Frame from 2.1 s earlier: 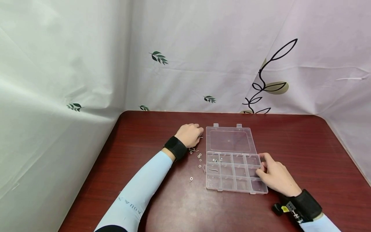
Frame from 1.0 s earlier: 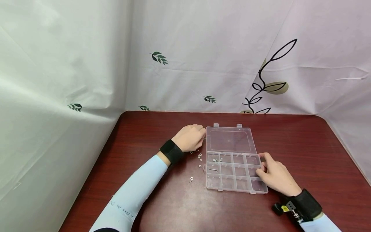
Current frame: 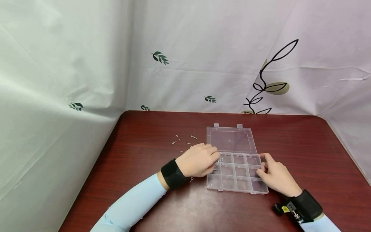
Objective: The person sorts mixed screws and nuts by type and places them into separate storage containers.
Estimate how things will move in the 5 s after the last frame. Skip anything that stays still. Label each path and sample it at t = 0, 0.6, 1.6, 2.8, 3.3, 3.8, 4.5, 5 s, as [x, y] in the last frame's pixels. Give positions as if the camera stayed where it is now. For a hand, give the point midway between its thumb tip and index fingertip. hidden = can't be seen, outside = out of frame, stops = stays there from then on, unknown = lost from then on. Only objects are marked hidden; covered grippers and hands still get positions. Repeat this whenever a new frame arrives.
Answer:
long silver screw: [194, 137] hidden [195, 137] hidden hidden hidden hidden [215, 173]
left hand: [217, 164] [211, 152] [197, 138] [199, 141] [211, 151] [218, 161] [223, 170] [214, 168]

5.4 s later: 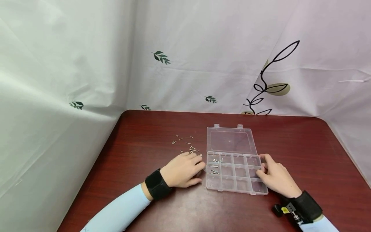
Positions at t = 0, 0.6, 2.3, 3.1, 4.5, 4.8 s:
long silver screw: [193, 148] [193, 148] hidden [194, 152] [216, 171] [216, 171]
left hand: [202, 176] [197, 177] [194, 149] [194, 150] [215, 162] [209, 154]

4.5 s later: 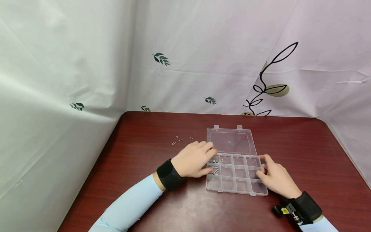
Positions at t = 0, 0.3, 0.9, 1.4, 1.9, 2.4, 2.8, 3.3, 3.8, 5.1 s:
long silver screw: hidden hidden hidden [193, 149] hidden hidden hidden hidden hidden [219, 166]
left hand: [214, 163] [209, 154] [197, 148] [196, 150] [196, 148] [200, 147] [210, 154] [218, 162] [224, 169] [191, 145]

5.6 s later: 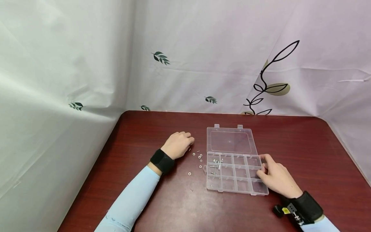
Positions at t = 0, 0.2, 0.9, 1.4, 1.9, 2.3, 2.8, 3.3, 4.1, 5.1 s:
left hand: [190, 146] [189, 146] [189, 144] [204, 154] [215, 172] [219, 177] [213, 164] [191, 142] [177, 142] [183, 143]

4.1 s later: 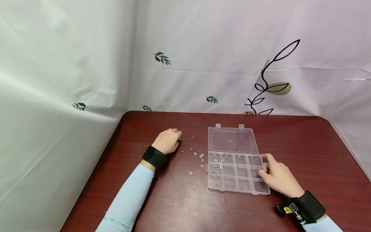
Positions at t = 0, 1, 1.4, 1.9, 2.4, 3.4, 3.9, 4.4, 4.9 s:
left hand: [179, 142] [185, 142] [198, 152] [207, 161] [217, 177] [212, 161] [191, 147] [183, 151] [182, 152]

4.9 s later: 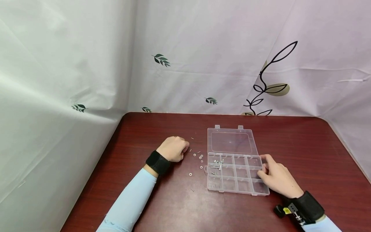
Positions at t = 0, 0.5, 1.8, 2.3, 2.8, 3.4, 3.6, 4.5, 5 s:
left hand: [182, 153] [180, 153] [179, 152] [193, 153] [220, 162] [234, 169] [227, 164] [197, 138] [195, 140]

